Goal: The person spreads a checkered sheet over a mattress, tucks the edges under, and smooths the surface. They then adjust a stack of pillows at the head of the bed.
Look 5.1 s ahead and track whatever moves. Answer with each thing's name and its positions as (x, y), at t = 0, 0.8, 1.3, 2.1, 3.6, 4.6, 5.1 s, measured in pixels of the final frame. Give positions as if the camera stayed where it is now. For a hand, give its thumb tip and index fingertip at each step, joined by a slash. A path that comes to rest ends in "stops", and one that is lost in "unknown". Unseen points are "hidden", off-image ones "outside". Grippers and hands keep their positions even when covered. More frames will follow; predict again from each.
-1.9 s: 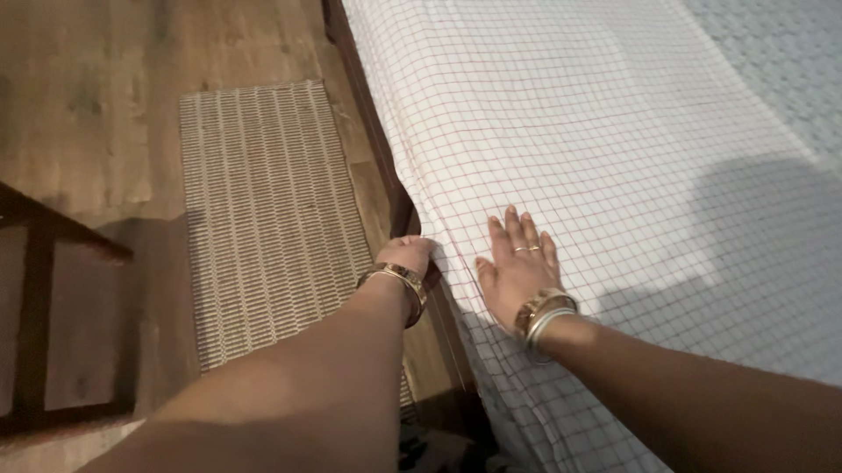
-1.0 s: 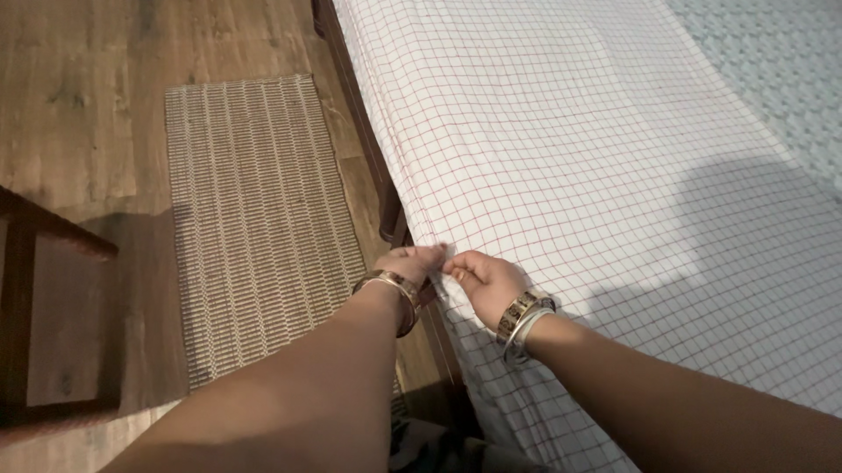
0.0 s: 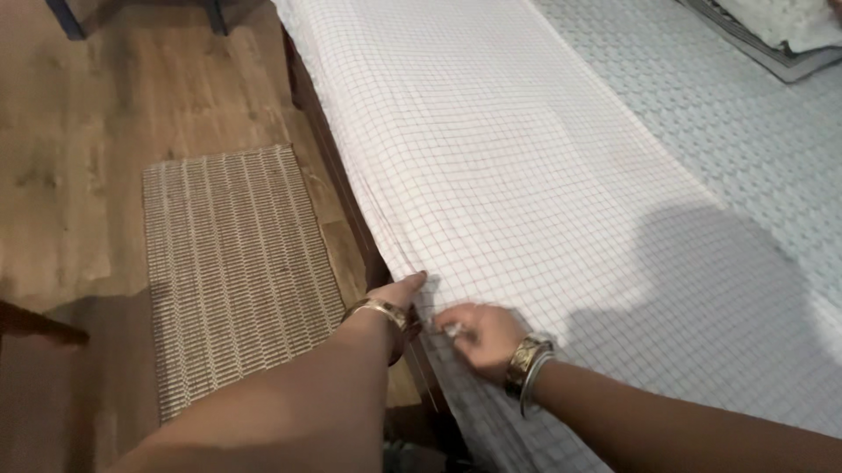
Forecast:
white sheet with red checks: (539, 250) (543, 246) (564, 245) (456, 94) stops
left hand: (420, 273)/(419, 291) (416, 301)/(404, 295) (414, 320)/(415, 327) (366, 172)/(365, 161) outside/(369, 2) outside outside
right hand: (455, 337)/(436, 318) (414, 345)/(423, 338) (505, 277)/(528, 244) (420, 181)/(428, 163) (399, 70)/(391, 88) (355, 58)/(391, 78) outside

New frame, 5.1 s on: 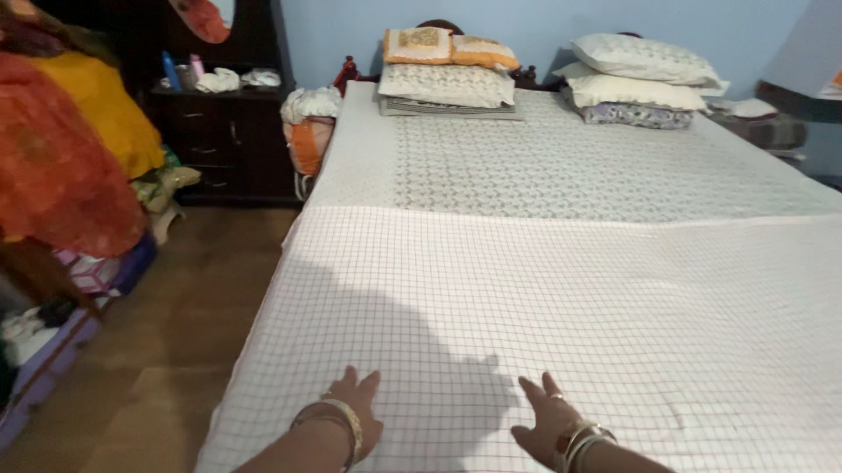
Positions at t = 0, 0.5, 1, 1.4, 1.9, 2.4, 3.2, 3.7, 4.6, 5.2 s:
white sheet with red checks: (579, 328) (579, 328) (579, 328) (579, 328) (579, 328) (579, 328) (451, 304) (424, 286) (393, 199) (348, 192)
left hand: (375, 426)/(373, 376) (339, 446)/(351, 393) (284, 442)/(317, 383) (200, 374)/(251, 328) (189, 351)/(248, 315) (196, 341)/(257, 318) (165, 366)/(203, 353) (157, 355)/(195, 356) (277, 244)/(293, 259) (282, 253)/(290, 258)
right hand: (515, 432)/(524, 377) (472, 429)/(482, 371) (398, 454)/(426, 402) (301, 457)/(352, 420) (279, 433)/(332, 408) outside outside outside (277, 381)/(287, 387) (238, 301)/(246, 310)

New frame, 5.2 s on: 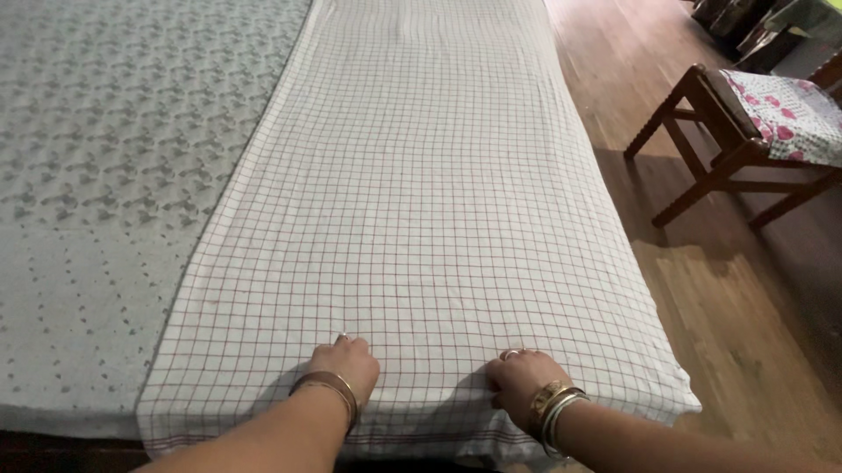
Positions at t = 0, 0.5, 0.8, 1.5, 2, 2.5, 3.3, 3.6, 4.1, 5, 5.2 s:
white sheet with red checks: (421, 184) (417, 186) (424, 187) (452, 197) (463, 194) (473, 197) (477, 196) (479, 193) (480, 203) stops
left hand: (355, 381)/(357, 374) (327, 412)/(332, 396) (266, 382)/(249, 357) (291, 331)/(275, 334) (276, 344)/(301, 321) (284, 314)/(259, 306) (295, 342)/(276, 294) (293, 381)/(288, 297) (315, 343)/(326, 265) (505, 324)/(470, 273) (505, 329)/(465, 281)
right hand: (491, 399)/(495, 389) (492, 419)/(495, 412) (456, 399)/(455, 385) (389, 385)/(394, 353) (388, 374)/(389, 334) (387, 387)/(381, 348) (394, 323)/(393, 305) (401, 325)/(400, 315) (350, 308)/(365, 268) (550, 334)/(565, 302) (653, 331)/(688, 307)

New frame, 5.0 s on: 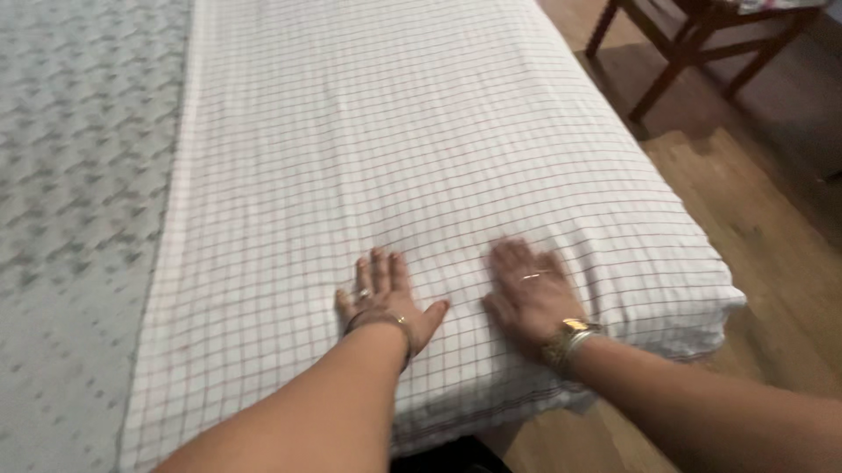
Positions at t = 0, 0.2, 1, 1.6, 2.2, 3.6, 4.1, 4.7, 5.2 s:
left hand: (444, 303)/(396, 250) (448, 307)/(395, 259) (456, 343)/(405, 270) (418, 287)/(388, 263) (311, 215)/(282, 187) (407, 198)/(371, 154) (526, 224)/(470, 186) (524, 225)/(471, 187) (515, 205)/(465, 166)
right hand: (502, 295)/(513, 253) (610, 265)/(643, 229) (606, 255)/(643, 231) (571, 228)/(618, 212) (569, 205)/(616, 196) (499, 181)/(508, 153) (525, 174)/(535, 141) (600, 196)/(627, 169) (660, 224)/(691, 211)

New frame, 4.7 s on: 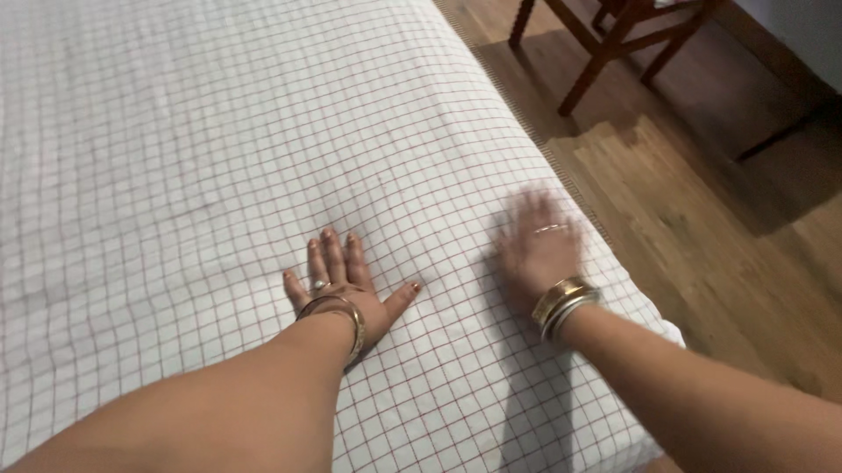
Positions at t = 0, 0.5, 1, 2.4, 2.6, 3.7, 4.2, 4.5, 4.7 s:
left hand: (417, 286)/(353, 238) (402, 263)/(338, 215) (416, 378)/(377, 312) (31, 416)/outside outside outside outside outside outside
right hand: (505, 229)/(531, 190) (573, 250)/(604, 224) (495, 295)/(517, 247) (255, 330)/(274, 272) (253, 330)/(272, 271) (238, 325)/(254, 271) outside outside outside

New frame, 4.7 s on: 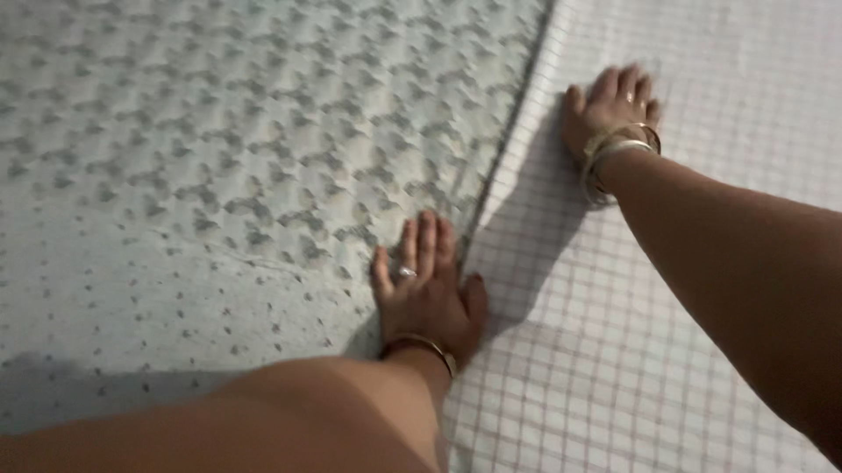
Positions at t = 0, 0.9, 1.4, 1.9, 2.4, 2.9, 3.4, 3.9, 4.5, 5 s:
white sheet with red checks: (684, 210) (684, 210) (684, 210) outside outside outside stops
left hand: (470, 277)/(440, 213) (483, 290)/(452, 228) (529, 324)/(507, 264) outside/(587, 424) outside/(587, 462) outside/(421, 403) outside/(261, 391) (193, 403)/(197, 336) (150, 425)/(180, 353) (37, 205)/(11, 167)
right hand: (567, 92)/(616, 61) (484, 166)/(496, 123) (529, 321)/(554, 285) outside outside outside outside/(433, 464) outside/(494, 453) (279, 397)/(310, 342) (301, 205)/(350, 205)

